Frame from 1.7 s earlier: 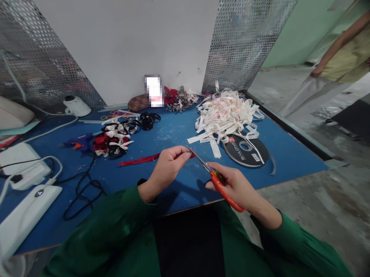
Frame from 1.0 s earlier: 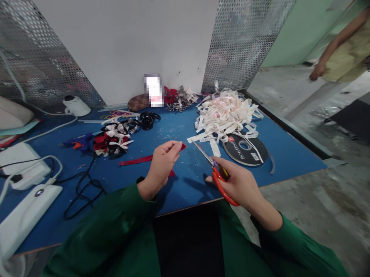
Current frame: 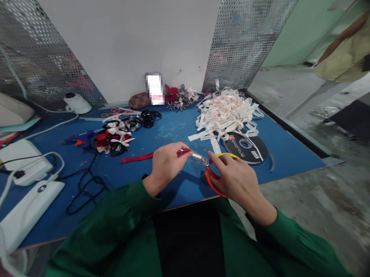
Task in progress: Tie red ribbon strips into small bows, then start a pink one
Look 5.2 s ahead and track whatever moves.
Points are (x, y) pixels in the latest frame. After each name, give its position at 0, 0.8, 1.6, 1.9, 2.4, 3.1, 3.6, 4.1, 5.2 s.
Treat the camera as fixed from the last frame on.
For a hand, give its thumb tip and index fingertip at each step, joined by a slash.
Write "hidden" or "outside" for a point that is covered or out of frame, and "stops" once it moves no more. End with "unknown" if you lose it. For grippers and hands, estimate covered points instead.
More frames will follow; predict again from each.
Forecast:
red ribbon strip: (181, 152) (172, 141) (177, 143) (180, 144) (179, 145) (183, 143) (180, 137) (201, 125) (184, 140)
scissors with red and yellow handles: (210, 166) (244, 154) (244, 142) stops
left hand: (192, 152)/(191, 152) (185, 140)/(178, 144) (189, 143)/(182, 148) (189, 144)/(183, 149) (176, 134)/(188, 147) (183, 137)/(181, 150) (178, 137)/(179, 139) (184, 139)/(181, 146) (182, 139)/(182, 137)
right hand: (209, 170)/(209, 152) (238, 157)/(246, 141) (218, 141)/(214, 135) (186, 146)/(185, 144) (262, 121)/(255, 129) (236, 126)/(237, 118) (183, 127)/(184, 133) (228, 101)/(231, 105) (183, 136)/(187, 143)

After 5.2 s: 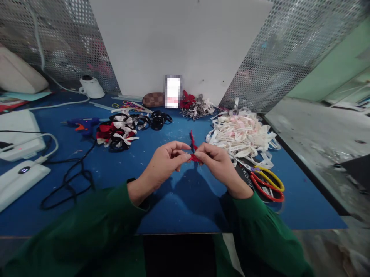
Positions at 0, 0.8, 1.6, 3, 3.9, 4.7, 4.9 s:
red ribbon strip: (194, 156) (193, 146) (186, 145) (189, 152) (181, 164) (181, 167) (182, 163)
left hand: (193, 155)/(192, 153) (191, 156)/(190, 161) (150, 128)/(158, 130) (190, 153)/(191, 160) (189, 152)/(182, 165) (189, 155)/(188, 160) (186, 150)/(189, 156)
right hand: (194, 152)/(196, 160) (192, 154)/(192, 157) (208, 145)/(205, 145) (193, 152)/(190, 156) (189, 155)/(188, 162) (191, 154)/(189, 161) (197, 148)/(191, 152)

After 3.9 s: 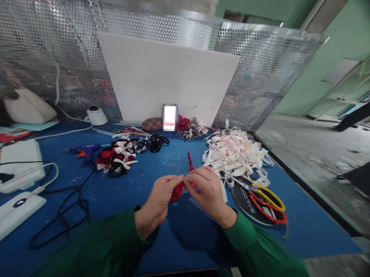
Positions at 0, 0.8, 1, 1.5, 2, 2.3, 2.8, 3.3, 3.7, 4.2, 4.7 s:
red ribbon strip: (180, 186) (180, 189) (181, 185) (180, 188) (189, 184) (190, 189) (190, 189) (189, 169) (180, 172) (188, 158) (181, 152)
left hand: (187, 174)/(181, 187) (187, 177)/(187, 182) (184, 172)/(187, 177) (185, 174)/(184, 184) (186, 173)/(187, 183) (185, 176)/(188, 186) (188, 180)/(189, 191) (177, 169)/(181, 170) (182, 166)/(179, 177) (176, 162)/(167, 174) (149, 156)/(143, 166)
right hand: (187, 177)/(186, 184) (189, 176)/(188, 183) (194, 170)/(189, 174) (186, 179)/(186, 183) (193, 172)/(193, 175) (219, 159)/(220, 172) (218, 154)/(215, 154) (139, 176)/(133, 165) (183, 176)/(179, 174) (209, 154)/(203, 152) (216, 149)/(214, 156)

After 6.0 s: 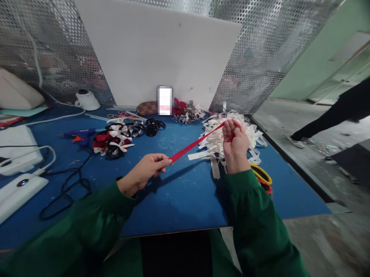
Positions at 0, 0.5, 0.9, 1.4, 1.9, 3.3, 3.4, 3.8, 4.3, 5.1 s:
red ribbon strip: (194, 144) (183, 145) (176, 154) (179, 150) (178, 149) (188, 137) (189, 138) (174, 156) (173, 153) (166, 150)
left hand: (174, 160)/(170, 167) (171, 160)/(171, 158) (174, 164)/(171, 167) (173, 160)/(173, 163) (171, 158)/(169, 163) (155, 148)/(160, 150) (155, 148)/(159, 148) (164, 152)/(172, 155) (166, 151)/(178, 158) (167, 154)/(173, 143)
right hand: (234, 127)/(235, 121) (195, 141)/(195, 125) (180, 152)/(171, 152) (185, 146)/(177, 145) (184, 147)/(178, 146) (236, 121)/(238, 123) (236, 120)/(234, 120) (173, 159)/(169, 145) (180, 150)/(176, 151) (172, 154)/(170, 159)

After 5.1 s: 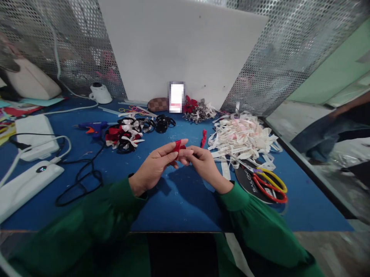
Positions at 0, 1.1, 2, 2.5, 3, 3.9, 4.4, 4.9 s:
red ribbon strip: (179, 148) (180, 151) (185, 161) (183, 156) (174, 144) (181, 152) (179, 151) (178, 145)
left hand: (181, 152)/(186, 141) (180, 157)/(183, 139) (184, 168)/(194, 153) (180, 164)/(191, 146) (173, 145)/(175, 126) (178, 157)/(185, 139) (180, 156)/(184, 139) (178, 148)/(179, 132)
right hand: (184, 153)/(181, 157) (183, 156)/(179, 154) (196, 154)/(184, 148) (185, 161)/(186, 137) (183, 154)/(186, 157) (186, 154)/(182, 154) (187, 154)/(184, 157) (198, 144)/(200, 155)

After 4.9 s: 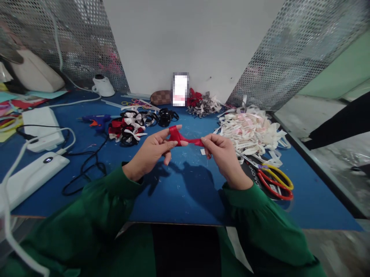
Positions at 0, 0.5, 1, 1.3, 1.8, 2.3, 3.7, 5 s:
red ribbon strip: (180, 138) (188, 154) (190, 151) (186, 148) (190, 151) (188, 152) (189, 152) (182, 146)
left hand: (180, 141)/(182, 126) (190, 161)/(199, 152) (190, 157)/(197, 148) (183, 143)/(186, 135) (191, 158)/(200, 155) (190, 158)/(196, 152) (185, 163)/(196, 154) (180, 154)/(190, 138)
right hand: (201, 137)/(204, 149) (193, 146)/(186, 145) (199, 143)/(193, 142) (201, 149)/(192, 144) (191, 147)/(185, 146) (192, 146)/(185, 147) (200, 140)/(193, 137) (189, 144)/(188, 145)

